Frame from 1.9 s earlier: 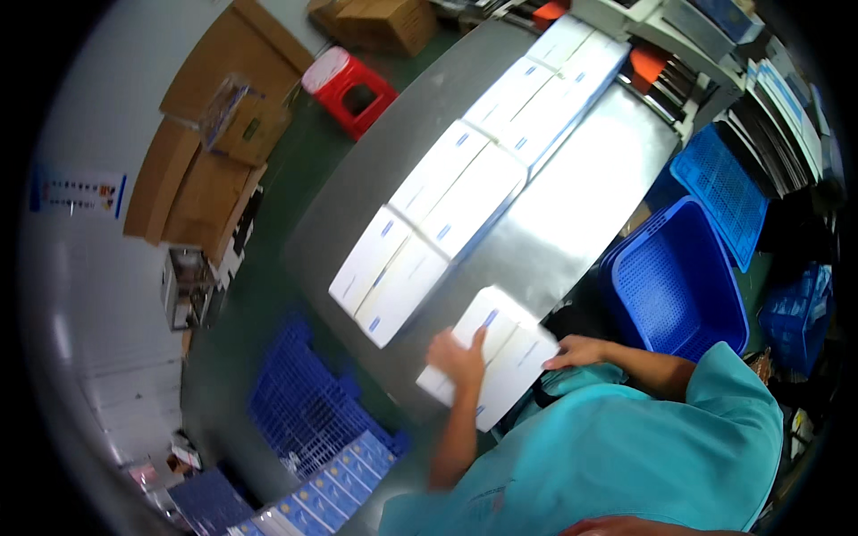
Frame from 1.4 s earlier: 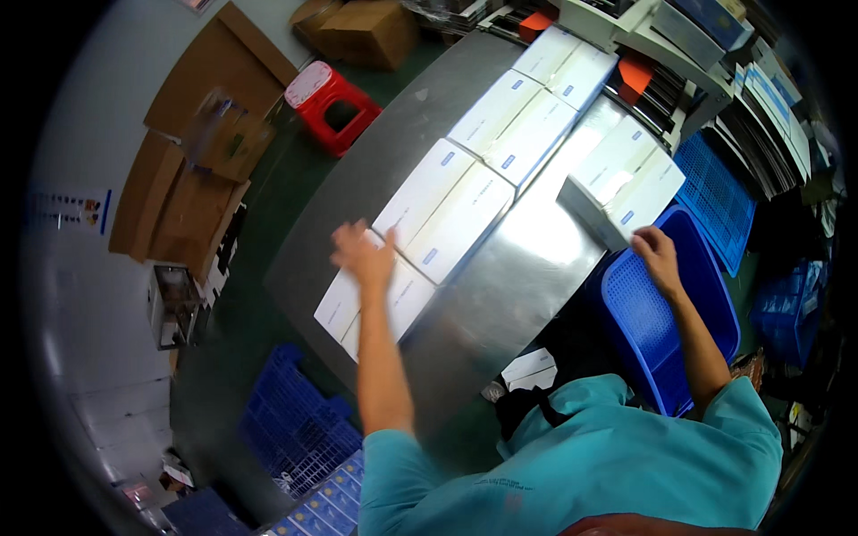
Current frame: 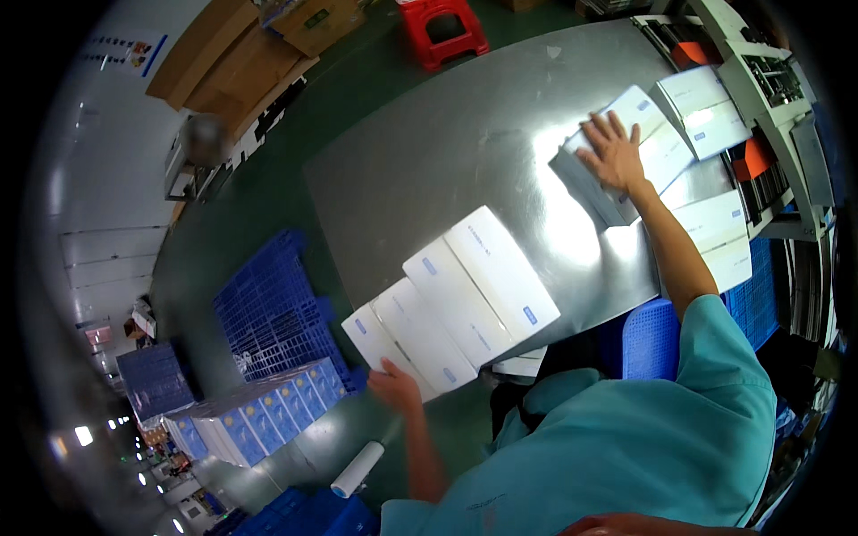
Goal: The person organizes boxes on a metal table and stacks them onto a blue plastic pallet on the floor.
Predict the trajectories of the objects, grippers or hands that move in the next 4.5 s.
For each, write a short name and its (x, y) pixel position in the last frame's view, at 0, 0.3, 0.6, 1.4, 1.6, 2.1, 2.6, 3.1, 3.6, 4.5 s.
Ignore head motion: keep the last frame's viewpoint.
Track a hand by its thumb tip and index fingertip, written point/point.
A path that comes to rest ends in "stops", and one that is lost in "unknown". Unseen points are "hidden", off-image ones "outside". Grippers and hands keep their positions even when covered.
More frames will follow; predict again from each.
white and blue carton: (409, 342) (404, 338) (405, 339) (403, 336) (402, 351) (335, 472) (246, 498) (196, 464) (192, 455) (190, 446)
white and blue carton: (483, 284) (483, 284) (483, 284) (483, 282) (477, 298) (350, 444) (238, 469) (202, 458) (200, 450) (202, 443)
white and blue carton: (625, 153) (579, 241) (573, 232) (563, 220) (544, 249) (353, 432) (219, 465) (203, 469) (205, 464) (211, 450)
left hand: (385, 360)/(377, 371) (472, 362)/(429, 334) (489, 363)/(447, 328) (383, 368)/(391, 358) (395, 385)/(399, 371) (353, 485)/(352, 469) (270, 510)/(267, 496) (207, 470)/(205, 463) (202, 452)/(201, 451) (206, 454)/(209, 446)
right hand: (581, 157)/(586, 129) (588, 244)/(600, 202) (593, 222)/(622, 207) (606, 168)/(596, 178) (602, 188)/(596, 191) (391, 363)/(404, 348) (230, 411)/(237, 393) (218, 450)/(224, 438) (224, 457)/(228, 446) (230, 452)/(236, 441)

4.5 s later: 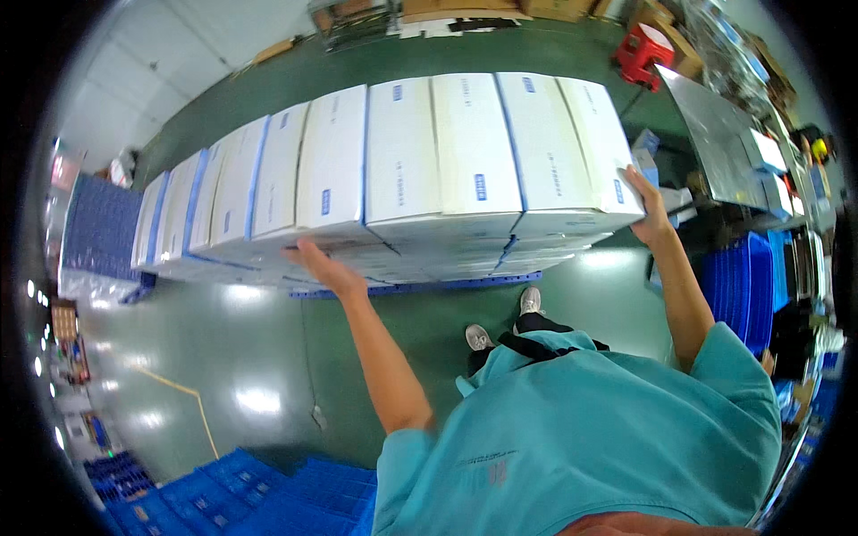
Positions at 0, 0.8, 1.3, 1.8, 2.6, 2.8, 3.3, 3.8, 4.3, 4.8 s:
white and blue carton: (566, 147) (583, 148) stops
white and blue carton: (767, 151) (767, 151) (767, 151) (767, 151) (767, 151) (767, 151) (767, 151) (726, 152) (745, 179) (736, 180)
white and blue carton: hidden hidden hidden (765, 152) (765, 152) (765, 152) (765, 152) (765, 152) (759, 159) (754, 185)
left hand: (301, 243)/(288, 245) (558, 295)/(545, 280) (535, 360)/(526, 363) (617, 237)/(611, 240) (632, 174)/(628, 177) (631, 189)/(627, 193) (723, 139)/(718, 125) (736, 147)/(727, 127) (724, 195)/(719, 194) (724, 187)/(714, 187)
right hand: (632, 168)/(614, 170) (629, 225)/(603, 214) (679, 345)/(673, 350) (677, 333)/(671, 339) (707, 300)/(700, 306) (726, 294)/(721, 301) (744, 305)/(739, 312) (767, 178)/(765, 175) (750, 154)/(747, 145) (771, 207)/(770, 208)

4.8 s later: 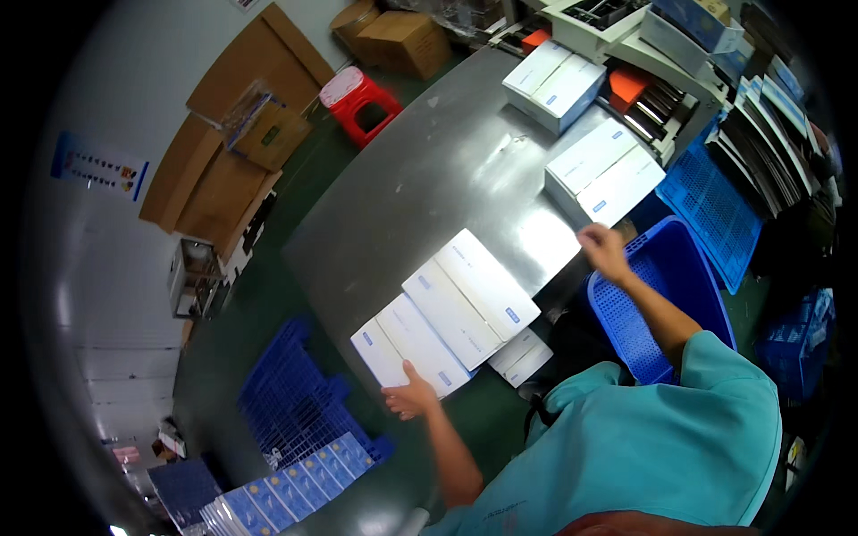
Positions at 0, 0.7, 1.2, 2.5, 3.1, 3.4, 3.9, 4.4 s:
white and blue carton: (603, 174) (575, 191) (538, 242) (286, 370) (187, 356) (175, 396) (208, 449) (259, 466)
white and blue carton: (409, 351) (408, 349) (399, 350) (286, 379) (232, 409) (224, 440) (234, 448) (281, 450)
white and blue carton: (471, 295) (471, 295) (473, 304) (298, 372) (214, 375) (201, 409) (224, 442) (276, 454)
left hand: (408, 364)/(383, 392) (405, 365)/(381, 393) (395, 380)/(384, 386) (268, 397)/(273, 383) (228, 428)/(235, 422) (232, 450)/(238, 443) (243, 440)/(250, 435) (289, 437)/(296, 435)
right hand: (580, 241)/(581, 238) (593, 181)/(607, 161) (567, 210)/(568, 211) (362, 337)/(373, 333) (204, 313)/(216, 302) (177, 368)/(183, 360) (207, 442)/(209, 435) (258, 463)/(264, 462)

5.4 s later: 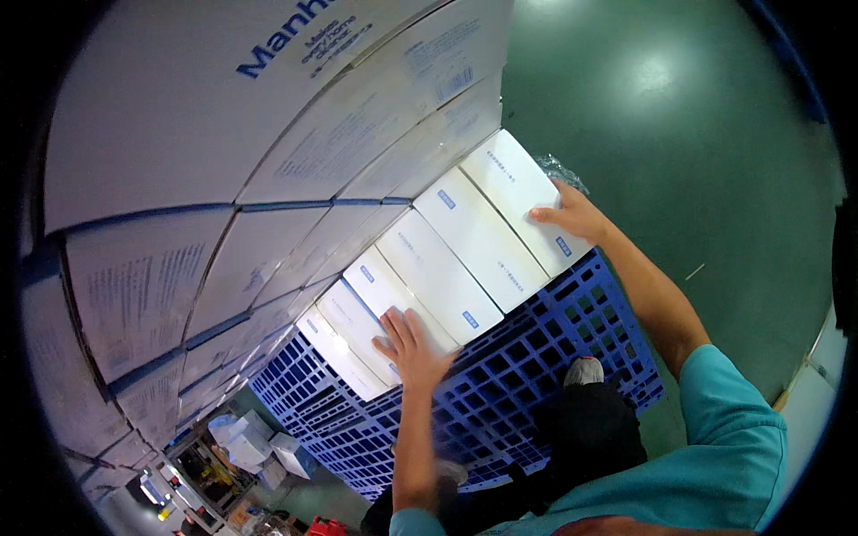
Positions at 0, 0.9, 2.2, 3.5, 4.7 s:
white and blue carton: (422, 281) (409, 296) stops
white and blue carton: (183, 517) (183, 517) (183, 517) (189, 508) outside
white and blue carton: hidden hidden (188, 497) (188, 497) (208, 507)
left hand: (459, 351)/(407, 316) (348, 390)/(330, 372) outside outside (209, 513)/(206, 504)
right hand: (532, 214)/(534, 191) (439, 331)/(451, 262) outside/(262, 534) (192, 493)/(177, 479) outside

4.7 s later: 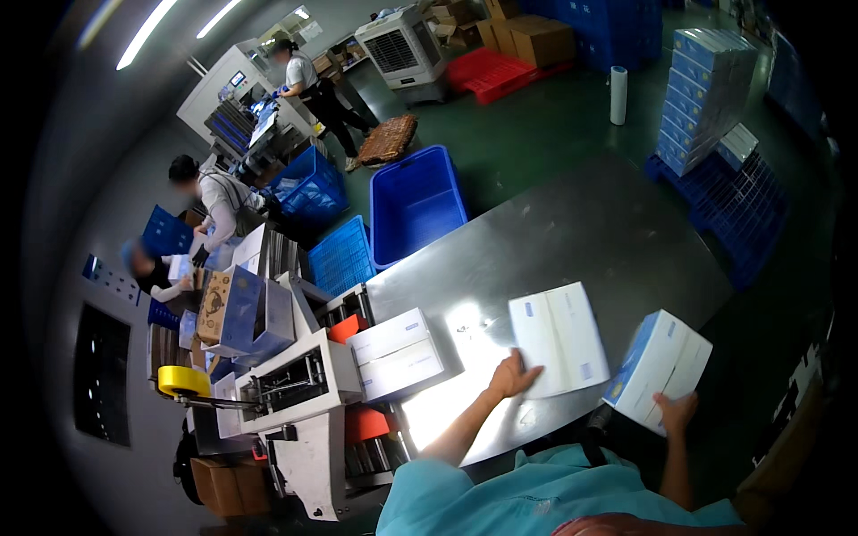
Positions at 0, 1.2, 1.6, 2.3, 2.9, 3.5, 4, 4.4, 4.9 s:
white and blue carton: (660, 371) (645, 307) (695, 271) (737, 213) (754, 158) (735, 178) (723, 161) stops
white and blue carton: (558, 339) (571, 346) (605, 330) (688, 276) (733, 189) (721, 195) (712, 173) stops
white and blue carton: (395, 354) (463, 400) (580, 348) (698, 282) (729, 176) (715, 191) (706, 175) stops
left hand: (539, 366)/(513, 358) (443, 405)/(426, 392) (515, 376)/(505, 365) (660, 308)/(647, 315) (709, 207)/(701, 218) (709, 223)/(699, 226) (703, 202)/(695, 203) (704, 201)/(695, 203) (714, 197)/(706, 205)
right hand: (663, 399)/(687, 387) (671, 332)/(683, 313) (697, 307)/(708, 292) (742, 237)/(731, 241) (765, 180)/(761, 188) (747, 192)/(745, 192) (732, 174)/(732, 178) (734, 190)/(732, 194) (730, 167)/(727, 167)

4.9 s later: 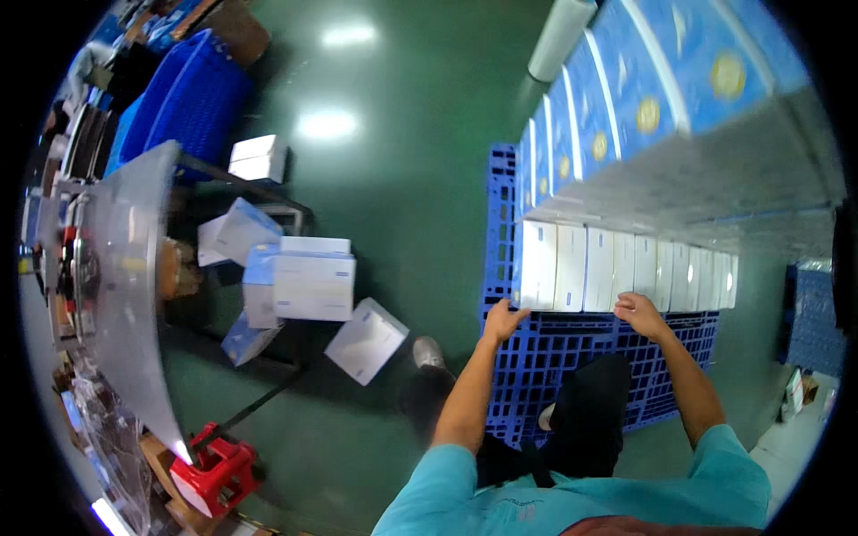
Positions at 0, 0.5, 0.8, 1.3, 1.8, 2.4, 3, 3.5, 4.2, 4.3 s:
roll of stretch film: (560, 38) (560, 38) (560, 38) (560, 38) (560, 38) (558, 35) outside outside (366, 510) (371, 519)
left hand: (527, 314)/(508, 306) (315, 407)/(313, 416) (319, 320)/(325, 325) (301, 96)/(300, 102) (249, 2)/(246, 7) outside (518, 39)/(502, 48) (429, 172)/(399, 151) (522, 472)/(499, 460) (531, 480)/(509, 469)
right hand: (617, 313)/(618, 304) (529, 266)/(536, 270) (394, 119)/(405, 124) (530, 60)/(540, 73) (564, 35)/(568, 46) (561, 32)/(573, 47) unknown

